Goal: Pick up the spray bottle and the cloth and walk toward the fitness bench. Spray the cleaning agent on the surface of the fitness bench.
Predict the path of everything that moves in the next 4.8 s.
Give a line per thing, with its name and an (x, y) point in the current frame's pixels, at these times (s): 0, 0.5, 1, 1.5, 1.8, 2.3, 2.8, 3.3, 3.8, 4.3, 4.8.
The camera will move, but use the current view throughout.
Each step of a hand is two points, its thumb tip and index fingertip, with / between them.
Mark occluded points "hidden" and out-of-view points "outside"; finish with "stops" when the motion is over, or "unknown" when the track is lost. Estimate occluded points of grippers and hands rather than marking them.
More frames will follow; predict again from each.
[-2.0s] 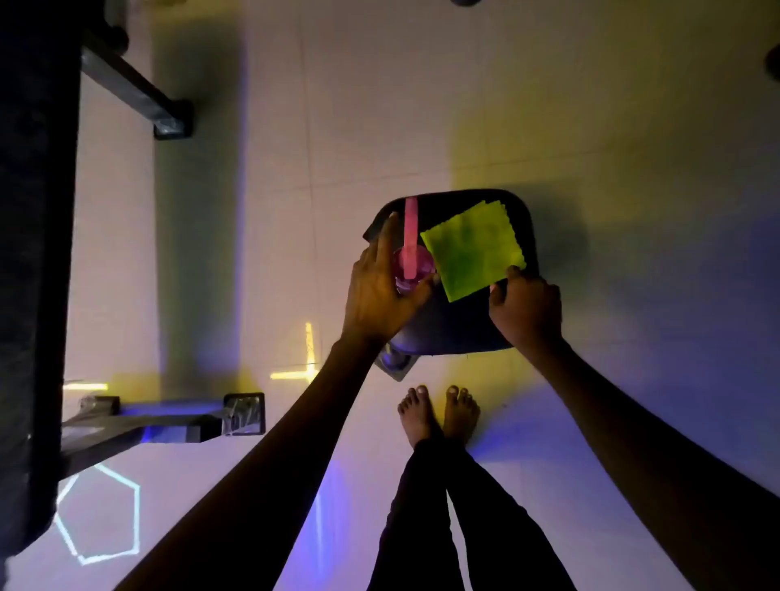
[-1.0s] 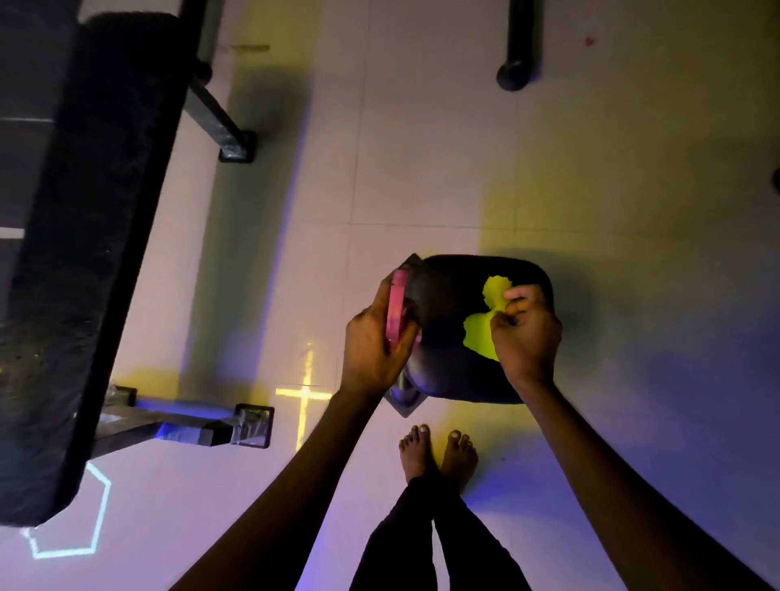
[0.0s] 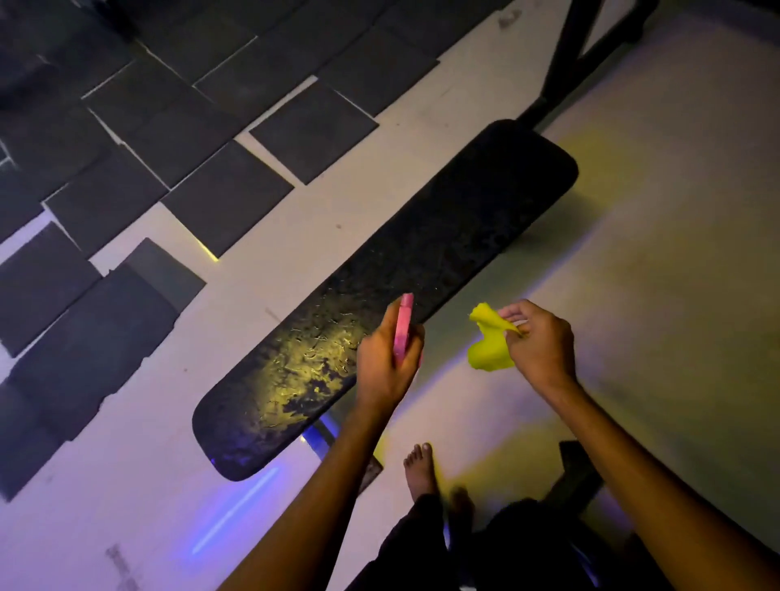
pink spray bottle: (405, 335) (344, 266) (348, 283) (328, 320) (320, 403) (316, 466) (358, 425) (379, 393) (374, 318) (411, 205) (419, 198)
yellow-green cleaning cloth: (491, 339) (405, 232) (404, 261) (416, 255) (416, 255) (416, 255) (416, 255) (416, 255) (401, 261) (403, 242) (403, 242)
left hand: (415, 328)/(408, 299) (342, 242)/(327, 230) (350, 253)/(329, 251) (310, 292)/(302, 290) (279, 374)/(265, 375) (262, 437)/(281, 444) (318, 381)/(328, 392) (349, 340)/(351, 349) (364, 264)/(357, 269) (422, 151)/(411, 151) (448, 157)/(412, 143)
right hand: (514, 339)/(500, 323) (408, 215)/(397, 214) (414, 304)/(402, 264) (385, 308)/(374, 277) (328, 355)/(308, 323) (310, 390)/(282, 357) (342, 350)/(318, 319) (376, 334)/(357, 302) (428, 261)/(423, 230) (461, 239)/(464, 207) (461, 241)/(464, 206)

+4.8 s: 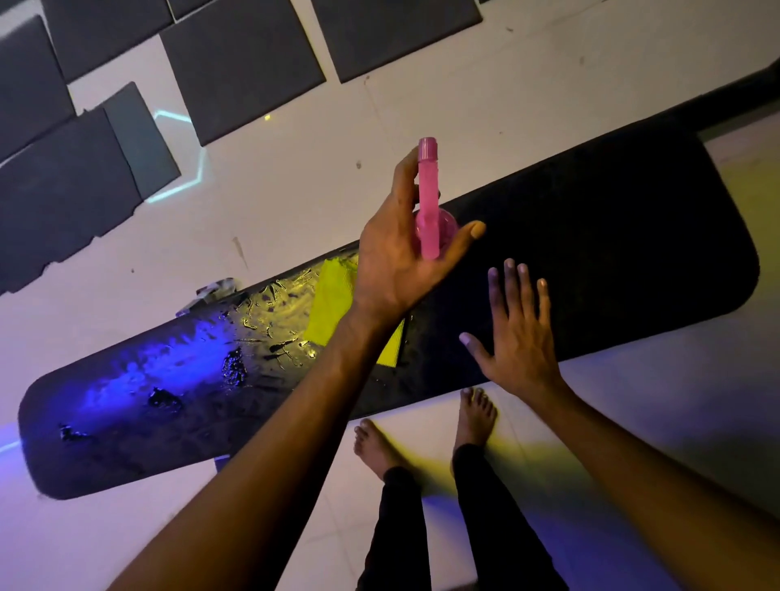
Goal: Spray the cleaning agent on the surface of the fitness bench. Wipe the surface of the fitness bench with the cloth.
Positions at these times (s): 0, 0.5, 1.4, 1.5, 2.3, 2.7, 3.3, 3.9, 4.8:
pink spray bottle: (433, 222) (483, 231) stops
yellow-green cleaning cloth: (345, 311) (345, 311) (185, 412) (171, 410) outside (39, 445) (48, 437) (21, 446) (25, 442)
left hand: (478, 218)/(419, 148) (328, 353)/(318, 325) (171, 388)/(163, 384) (151, 410)/(143, 406) outside (76, 527)/(77, 513) (83, 406)/(56, 387) (51, 412)/(22, 401) (55, 399)/(29, 386)
right hand: (462, 331)/(499, 270) (400, 333)/(417, 315) (230, 376)/(207, 372) (230, 393)/(207, 386) (67, 395)/(58, 389) (128, 392)/(108, 387) (123, 416)/(100, 363) stops

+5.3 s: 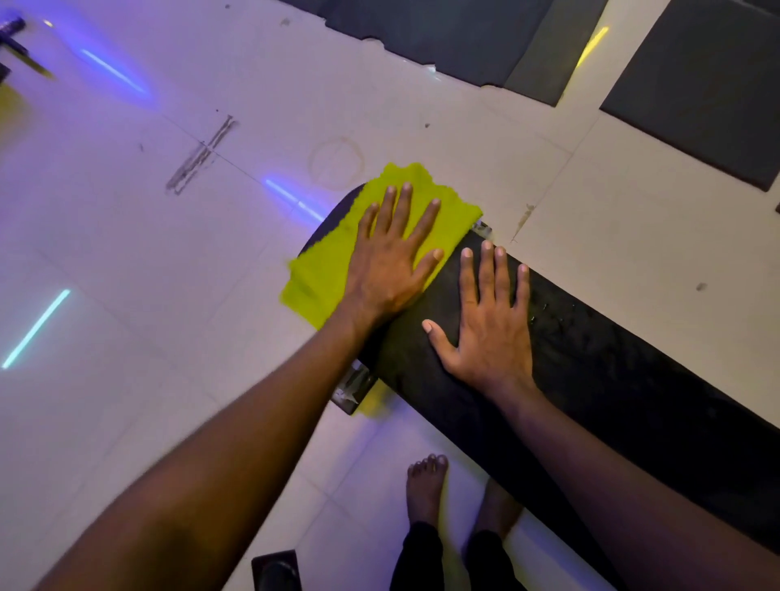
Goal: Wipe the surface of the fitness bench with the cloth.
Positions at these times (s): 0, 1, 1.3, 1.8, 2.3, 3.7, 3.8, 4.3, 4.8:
yellow-green cleaning cloth: (378, 244) (420, 303) (408, 271) (411, 304) (465, 306) (508, 366) (510, 343) (555, 341) (570, 362)
left hand: (433, 249)/(427, 202) (463, 326)/(440, 276) (447, 284)/(434, 235) (450, 315)/(440, 265) (508, 325)/(501, 273) (573, 385)/(568, 331) (572, 357)/(570, 303) (628, 361)/(623, 309) (649, 382)/(645, 328)
right hand: (429, 315)/(474, 252) (492, 368)/(539, 309) (494, 372)/(538, 311) (543, 416)/(595, 354) (550, 417)/(607, 356) (574, 442)/(632, 383) (600, 454)/(660, 396) (636, 464)/(707, 413) (637, 463)/(705, 412)

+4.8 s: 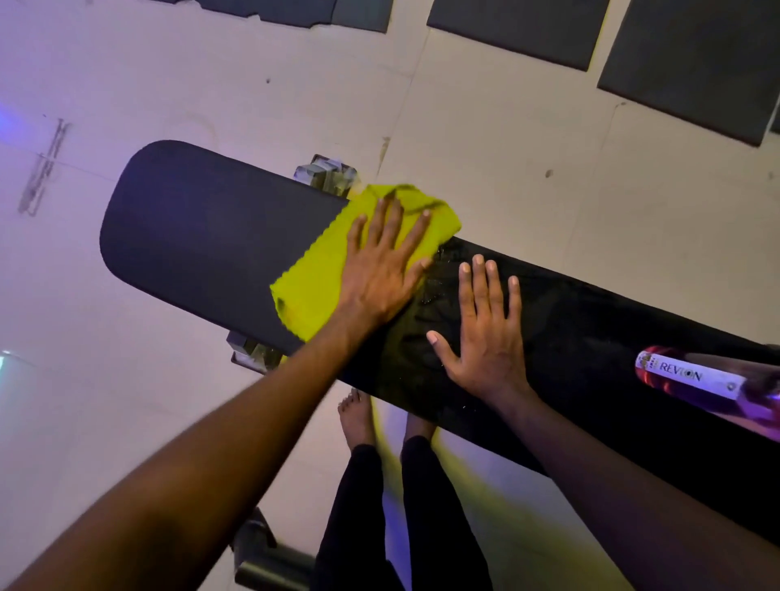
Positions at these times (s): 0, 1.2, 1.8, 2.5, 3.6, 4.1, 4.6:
yellow-green cleaning cloth: (362, 258) (333, 290) (339, 304) (406, 322) (472, 333) (479, 338) (455, 363)
left hand: (423, 256)/(416, 212) (378, 277)/(366, 231) (382, 293)/(368, 247) (460, 314)/(444, 267) (537, 326)/(532, 277) (534, 336)/(528, 288) (504, 372)/(487, 325)
right hand: (434, 325)/(472, 267) (432, 325)/(471, 268) (467, 343)/(509, 289) (504, 355)/(554, 309) (523, 384)/(575, 338) (524, 385)/(575, 338) (526, 404)/(574, 357)

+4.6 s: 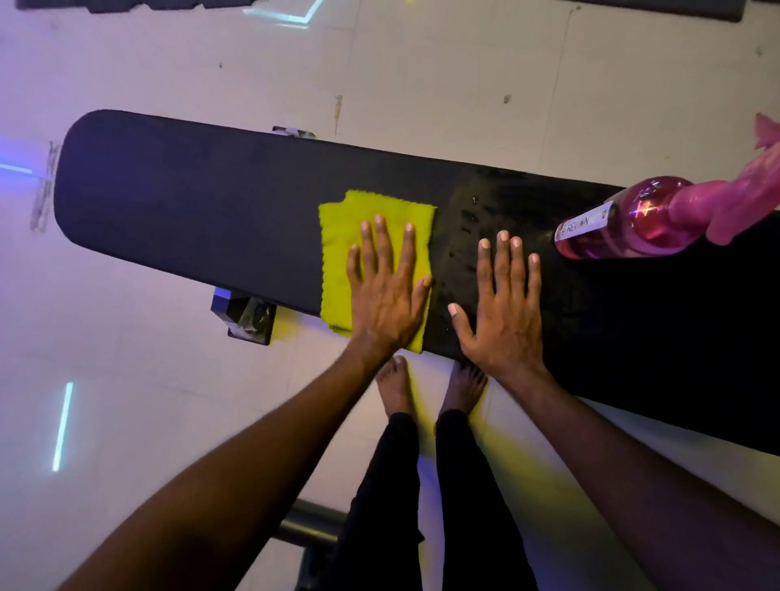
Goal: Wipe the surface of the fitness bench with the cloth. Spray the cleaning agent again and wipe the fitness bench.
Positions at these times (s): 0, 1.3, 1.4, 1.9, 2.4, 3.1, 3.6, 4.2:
yellow-green cleaning cloth: (377, 268) (410, 247) (430, 259) (431, 274) (428, 288) (444, 246) (463, 273) (464, 264)
left hand: (425, 270)/(402, 226) (457, 233)/(441, 187) (484, 251)/(465, 205) (482, 267)/(463, 221) (478, 290)/(453, 247) (489, 225)/(488, 178) (516, 244)/(505, 203) (743, 247)/(765, 107)
right hand: (455, 300)/(492, 243) (514, 330)/(556, 278) (511, 331)/(555, 278) (508, 332)/(555, 278) (506, 332)/(553, 280) (510, 337)/(555, 285) (544, 351)/(587, 303) (594, 313)/(664, 285)

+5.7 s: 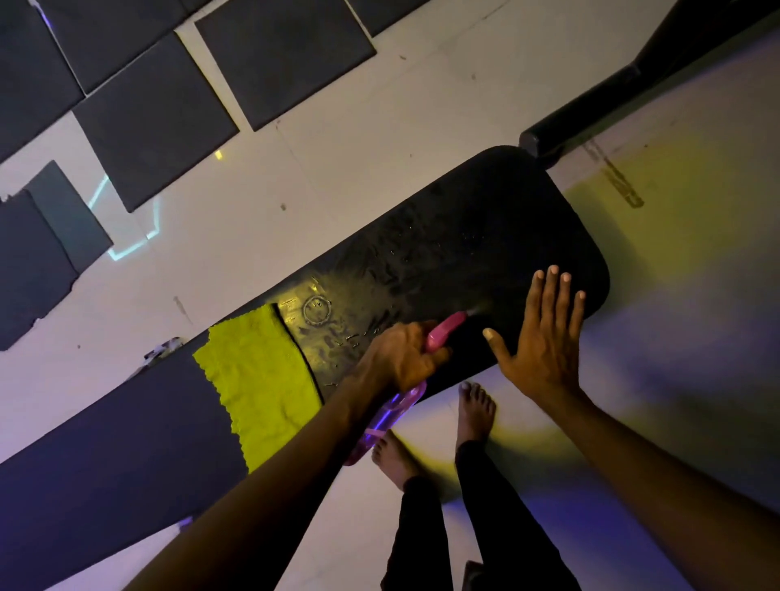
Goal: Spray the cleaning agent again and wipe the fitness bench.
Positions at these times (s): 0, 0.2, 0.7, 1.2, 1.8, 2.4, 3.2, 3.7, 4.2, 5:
pink spray bottle: (399, 396) (374, 404) (328, 453) (179, 466) (100, 464) (116, 462) stops
yellow-green cleaning cloth: (260, 381) (260, 381) (260, 381) (260, 381) (260, 381) (266, 392) (392, 343) (507, 251) (493, 241) (520, 221)
left hand: (444, 346)/(430, 353) (410, 352)/(395, 362) (348, 406)/(345, 400) (140, 452)/(127, 415) (51, 468)/(32, 448) (247, 456)/(255, 448) (374, 294)/(369, 280) (503, 181)/(502, 141) (412, 236)/(388, 207) (409, 240)/(384, 211)
right hand: (490, 326)/(543, 277) (474, 339)/(533, 288) (399, 376)/(441, 315) (329, 392)/(346, 330) (301, 387)/(303, 332) (296, 388)/(302, 383) (451, 350)/(456, 351) (576, 255)/(578, 258) (486, 253)/(504, 207) (483, 191)/(494, 149)

